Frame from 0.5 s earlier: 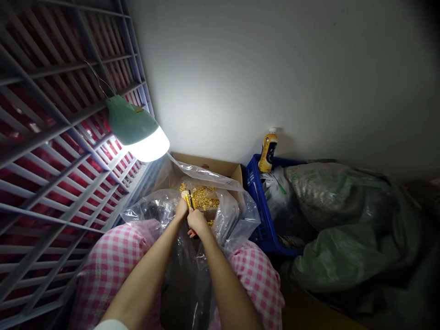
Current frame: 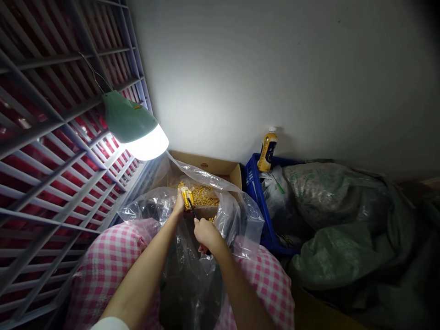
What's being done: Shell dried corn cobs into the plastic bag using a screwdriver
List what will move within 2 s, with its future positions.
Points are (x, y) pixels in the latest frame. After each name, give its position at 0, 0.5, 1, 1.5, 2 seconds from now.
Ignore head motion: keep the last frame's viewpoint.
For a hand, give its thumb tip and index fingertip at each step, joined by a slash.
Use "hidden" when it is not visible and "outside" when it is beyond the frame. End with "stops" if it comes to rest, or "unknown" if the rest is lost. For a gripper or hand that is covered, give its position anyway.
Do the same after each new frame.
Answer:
right hand: (197, 219)/(197, 228) (203, 231)/(201, 239) (202, 228)/(202, 234) (201, 228)/(200, 235) (198, 227)/(197, 231)

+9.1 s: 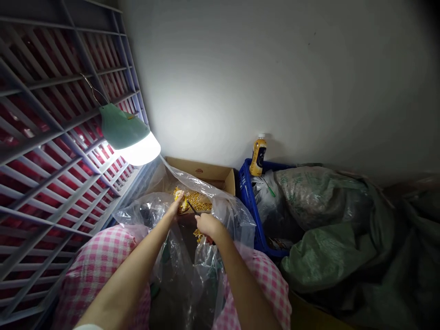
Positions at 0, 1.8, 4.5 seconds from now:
yellow corn cob: hidden (194, 204) (170, 175)
orange-handled screwdriver: (199, 220) (241, 198) (178, 185)
clear plastic bag: (189, 229) (198, 228) (179, 235)
right hand: (196, 218)/(196, 228) (237, 194)/(236, 199) (287, 247)/(295, 248)

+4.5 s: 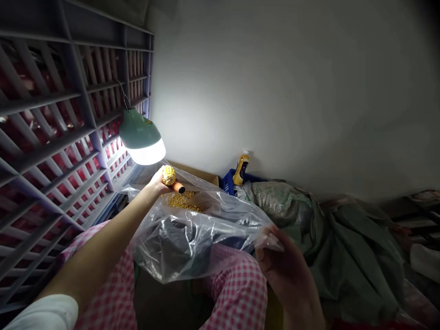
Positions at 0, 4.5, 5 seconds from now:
yellow corn cob: (168, 176) (188, 194) (189, 191)
orange-handled screwdriver: (175, 186) (209, 224) (212, 229)
left hand: (169, 165)/(167, 172) (188, 181)/(192, 188) (199, 188)/(195, 190)
right hand: (269, 230)/(273, 231) (211, 227)/(207, 232) (212, 225)/(209, 228)

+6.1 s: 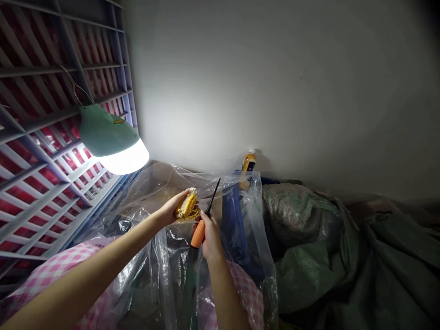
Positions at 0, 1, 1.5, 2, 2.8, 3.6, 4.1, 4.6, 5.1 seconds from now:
yellow corn cob: (188, 204) (194, 199) (197, 206) (195, 207) (197, 209) stops
orange-handled screwdriver: (205, 216) (203, 205) (208, 205) (210, 206) (210, 206) (212, 207) (212, 207) (215, 208) (215, 206)
left hand: (191, 191)/(197, 198) (195, 189)/(198, 200) (198, 205)/(195, 210) (193, 194)/(190, 201) (197, 199)/(192, 209) (202, 205)/(196, 212) (192, 193)/(191, 192) (192, 193)/(191, 201) (201, 209)/(203, 207)
right hand: (201, 209)/(200, 212) (202, 192)/(197, 195) (198, 196)/(199, 200) (201, 195)/(202, 198) (201, 195)/(201, 200) (204, 195)/(204, 200) (204, 196)/(204, 200) (208, 195)/(208, 201) (209, 192)/(208, 198)

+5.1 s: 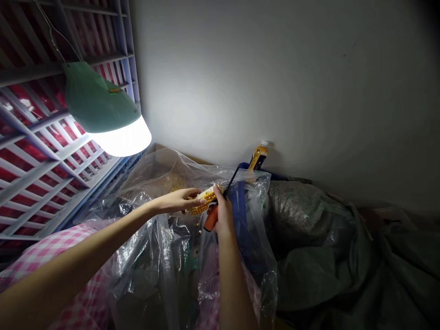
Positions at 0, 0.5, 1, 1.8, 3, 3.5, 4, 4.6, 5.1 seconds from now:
yellow corn cob: (203, 200) (201, 201) (195, 204) (201, 198) (194, 193) (195, 192) (197, 196) stops
orange-handled screwdriver: (221, 200) (217, 196) (214, 198) (213, 198) (202, 197) (207, 196) (212, 196) (215, 195) (212, 196)
left hand: (205, 203)/(206, 199) (204, 188)/(205, 204) (203, 188)/(204, 196) (201, 184)/(203, 198) (191, 183)/(195, 196) (201, 181)/(202, 193) (201, 181)/(206, 200) (204, 189)/(207, 198) (201, 185)/(204, 201)
right hand: (215, 185)/(213, 190) (210, 184)/(210, 186) (206, 185)/(205, 189) (206, 186)/(207, 188) (196, 190)/(195, 189) (211, 183)/(199, 190) (211, 182)/(203, 186) (212, 184)/(208, 184) (207, 185)/(205, 185)

